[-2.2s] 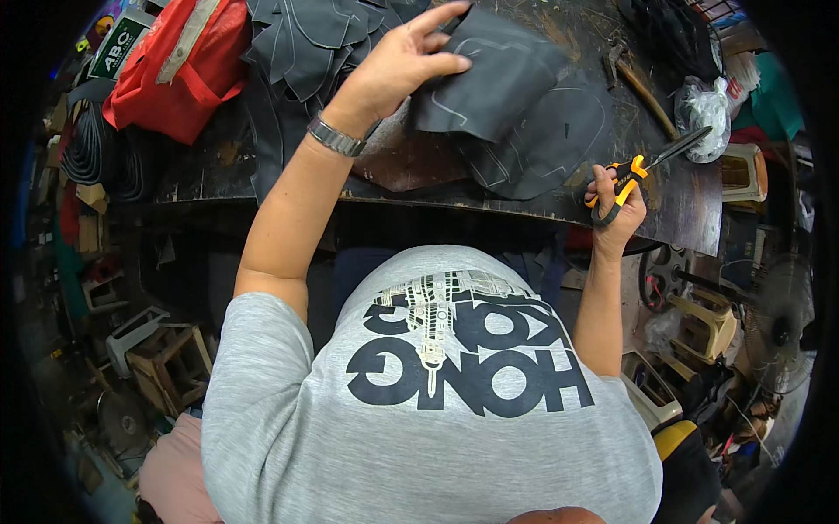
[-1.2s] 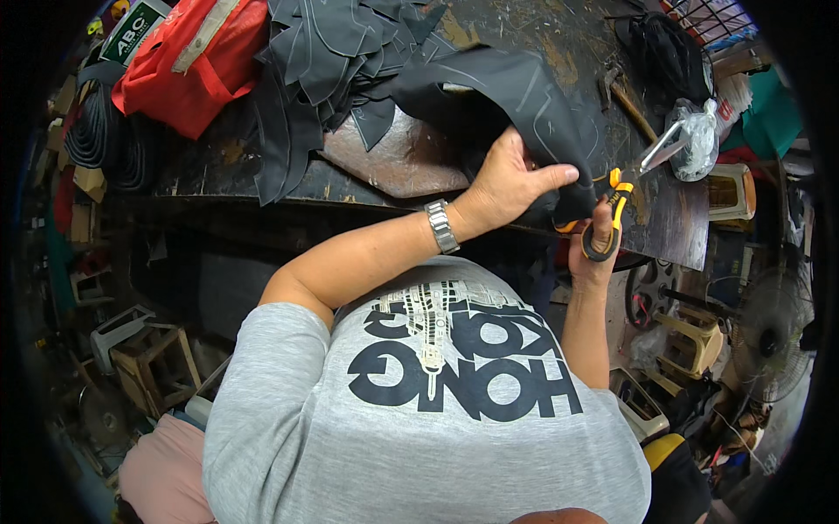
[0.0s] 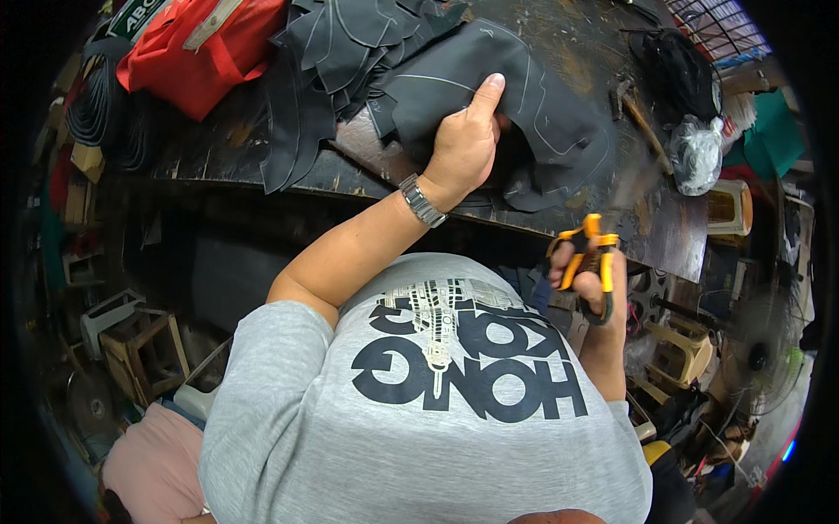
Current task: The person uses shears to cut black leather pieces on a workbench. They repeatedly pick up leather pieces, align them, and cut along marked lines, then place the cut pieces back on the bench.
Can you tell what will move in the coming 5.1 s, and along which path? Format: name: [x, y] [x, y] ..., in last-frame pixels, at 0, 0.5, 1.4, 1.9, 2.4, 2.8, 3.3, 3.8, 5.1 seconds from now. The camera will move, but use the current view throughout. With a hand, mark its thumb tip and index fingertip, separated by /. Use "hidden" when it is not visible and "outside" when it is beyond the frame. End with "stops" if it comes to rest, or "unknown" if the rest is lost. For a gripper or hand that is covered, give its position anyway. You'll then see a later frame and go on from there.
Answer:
yellow and black shears: [594, 233] [520, 204] [518, 215] [514, 217] [523, 200] [535, 189] [527, 187] [525, 187] [587, 187]
black leather piece with marked lines: [465, 85] [464, 114] [468, 123] [463, 117] [472, 125] [477, 137] [473, 128] [464, 118] [492, 183]
black leather offcut with curved outline: hidden [569, 146] [573, 150] [568, 143] [551, 139] stops
left hand: [492, 81]/[508, 89] [506, 132]/[523, 144] [506, 129]/[527, 149] [504, 127]/[521, 127] [516, 136]/[515, 174] [521, 147]/[521, 181] [510, 135]/[513, 167] [497, 129]/[516, 116] [509, 240]/[517, 233]
right hand: [564, 277]/[558, 254] [504, 238]/[493, 240] [499, 247]/[491, 251] [489, 248]/[494, 263] [502, 232]/[502, 251] [515, 214]/[508, 232] [505, 214]/[514, 240] [519, 214]/[505, 237] [540, 209]/[538, 208]

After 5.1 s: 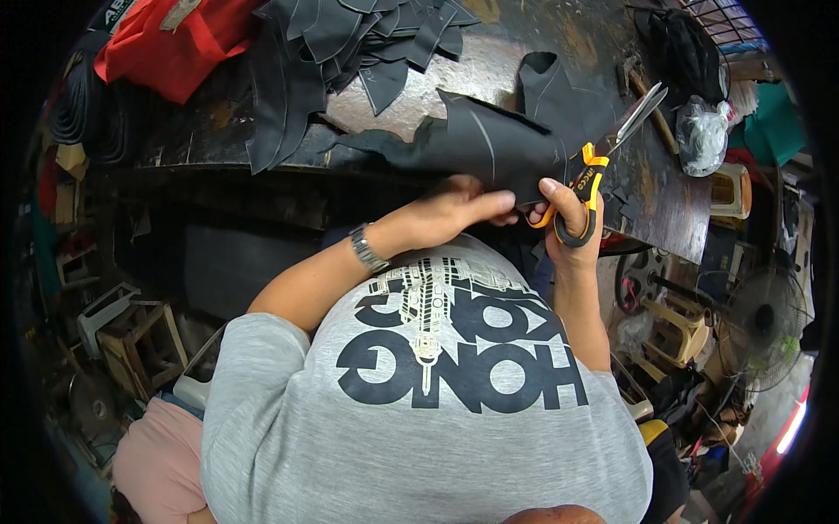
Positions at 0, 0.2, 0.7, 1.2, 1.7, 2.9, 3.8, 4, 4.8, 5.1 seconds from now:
yellow and black shears: [596, 159] [592, 165] [569, 180] [605, 159] [576, 175] [588, 136] [531, 207] [528, 210] stops
black leather piece with marked lines: [496, 151] [483, 168] [477, 223] [506, 185] [488, 168] [526, 206] [452, 126] [447, 129] [452, 139] [449, 135]
left hand: [515, 212]/[522, 204] [471, 305]/[504, 281] [460, 189]/[504, 122] [479, 213]/[510, 128] [476, 136]/[484, 125] [506, 201]/[525, 186] [471, 102]/[443, 24] [462, 97]/[434, 29] [475, 117]/[447, 38] [463, 104]/[432, 26]
right hand: [547, 180]/[544, 178] [542, 190]/[548, 187] [532, 220]/[533, 202] [575, 180]/[567, 177] [529, 206]/[533, 205] [554, 159]/[530, 160] [521, 262]/[517, 245] [517, 263]/[512, 247] [507, 259]/[515, 250] [502, 261]/[518, 260]

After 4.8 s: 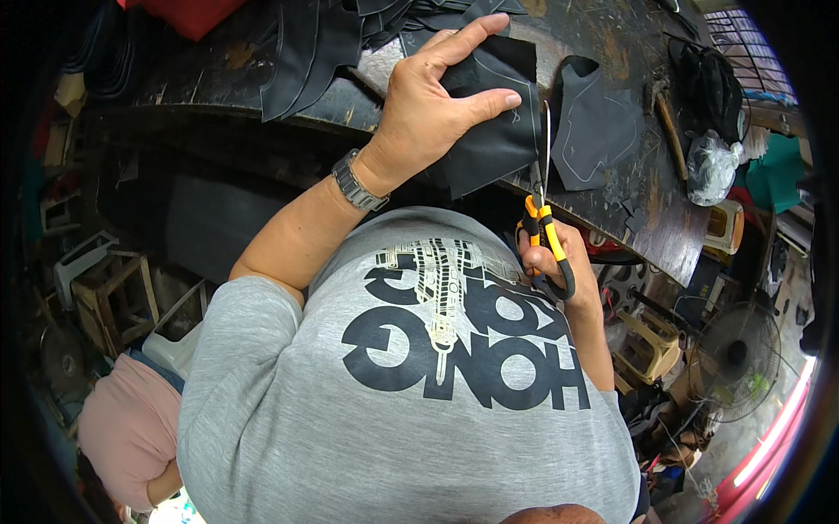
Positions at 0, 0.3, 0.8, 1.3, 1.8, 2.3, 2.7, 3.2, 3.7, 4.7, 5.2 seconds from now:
yellow and black shears: [540, 207] [539, 213] [543, 204] [540, 204] [537, 206] [536, 213] [527, 224] [539, 213] [560, 198] [549, 190] [545, 196]
black leather piece with marked lines: [493, 124] [489, 120] [500, 134] [498, 134] [493, 141] [455, 160] [455, 150] [464, 144] [537, 116] [525, 84] [523, 87]
left hand: [520, 107]/[510, 24] [510, 92]/[497, 9] [522, 111]/[515, 28] [519, 112]/[518, 30] [518, 120]/[518, 41] [485, 145]/[522, 71] [479, 132]/[503, 54] [458, 84]/[488, 47] [497, 132]/[496, 78] [541, 112]/[555, 68] [538, 123]/[556, 60]
right hand: [520, 255]/[523, 248] [512, 256]/[525, 258] [516, 247]/[526, 248] [508, 242]/[522, 247] [507, 242]/[521, 249] [537, 253]/[534, 259] [517, 270]/[527, 260] [555, 249]/[535, 259] [570, 239]/[532, 245] [539, 241]/[516, 228] [553, 251]/[514, 228]

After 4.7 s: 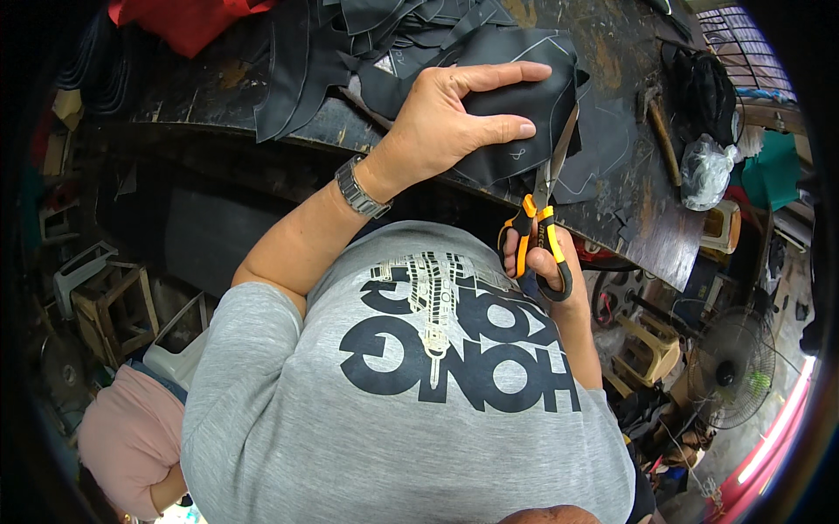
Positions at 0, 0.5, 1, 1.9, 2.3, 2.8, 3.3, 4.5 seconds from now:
yellow and black shears: [540, 206] [536, 211] [532, 215] [545, 197] [542, 209] [537, 213] [554, 192] [547, 199]
black leather piece with marked lines: [514, 102] [512, 105] [510, 101] [520, 125] [522, 126] [524, 129] [511, 152] [500, 178]
left hand: [530, 131]/[544, 84] [527, 142]/[544, 76] [523, 135]/[537, 69] [535, 161]/[540, 83] [538, 164]/[537, 80] [546, 164]/[536, 82] [528, 180]/[531, 107] [541, 124]/[535, 125]
right hand: [530, 257]/[509, 242] [544, 267]/[507, 243] [519, 264]/[508, 254] [541, 228]/[510, 228] [508, 227]/[505, 240] [501, 226]/[500, 242] [525, 220]/[514, 222] [534, 239]/[504, 232]

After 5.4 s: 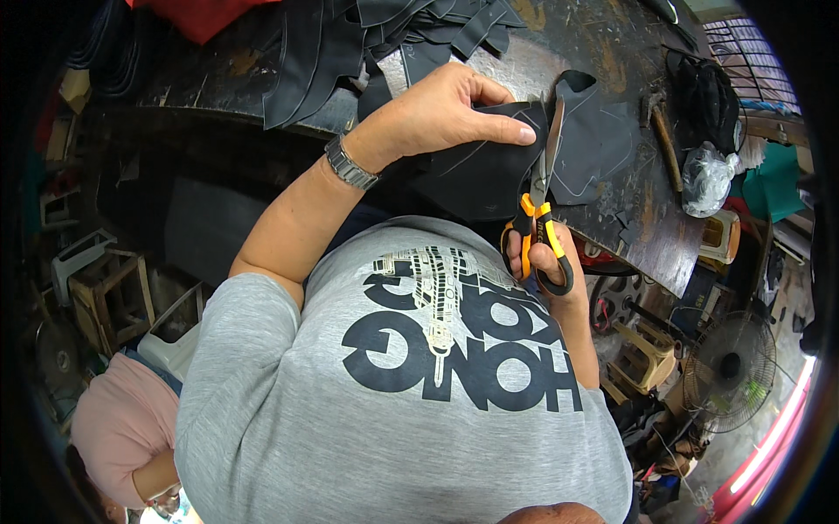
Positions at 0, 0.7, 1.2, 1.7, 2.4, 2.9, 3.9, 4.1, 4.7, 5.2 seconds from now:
yellow and black shears: [536, 206] [540, 210] [552, 217] [553, 219] [549, 218] [618, 199] [529, 205] stops
black leather piece with marked lines: [488, 164] [464, 150] [456, 155] [454, 157] [456, 167] [517, 62] [511, 41] [508, 70] [501, 93] [500, 87]
left hand: [523, 144]/[513, 138] [519, 143]/[510, 138] [515, 153]/[504, 141] [508, 156]/[496, 143] [513, 168]/[500, 157] outside [533, 89]/[551, 43] [526, 105]/[534, 57] [532, 130]/[544, 91] [528, 130]/[539, 76]
right hand: [534, 251]/[516, 245] [532, 256]/[526, 253] [548, 263]/[554, 260] [536, 263]/[553, 262] [524, 262]/[547, 259] [599, 220]/[576, 231] [518, 243]/[503, 245] [509, 233]/[501, 236] stops

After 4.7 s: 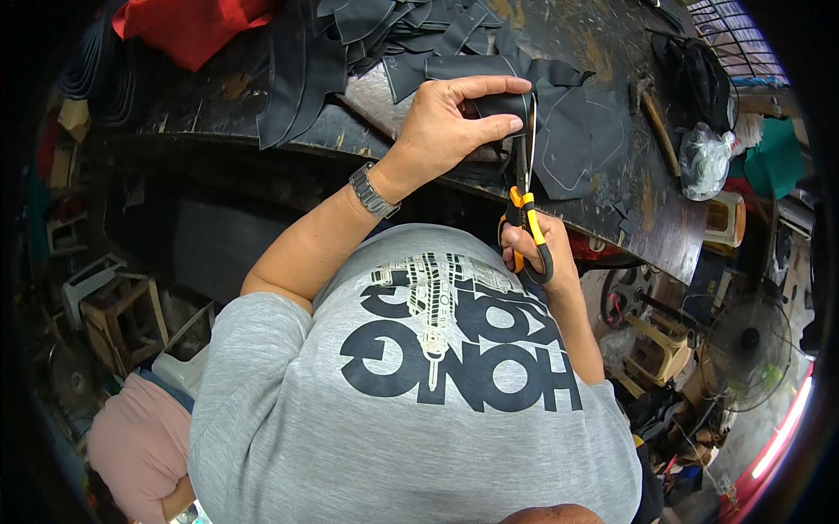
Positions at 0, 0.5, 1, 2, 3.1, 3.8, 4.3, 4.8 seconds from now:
yellow and black shears: [523, 196] [521, 197] [522, 199] [518, 198] [505, 192] [501, 196] [501, 194] [504, 177]
black leather piece with marked lines: [482, 94] [480, 88] [476, 81] [471, 93] [460, 102] [452, 104] [455, 112] [455, 119]
left hand: [516, 127]/[525, 87] [512, 128]/[517, 73] [507, 130]/[515, 73] [507, 152]/[503, 81] [477, 125]/[471, 68] [474, 130]/[465, 63] [470, 136]/[458, 68] [477, 149]/[464, 75]
right hand: [500, 231]/[506, 236] [502, 231]/[504, 236] [496, 232]/[507, 241] [496, 229]/[504, 243] [492, 224]/[497, 239] [485, 225]/[492, 241] [478, 224]/[489, 239] [488, 211]/[488, 228]

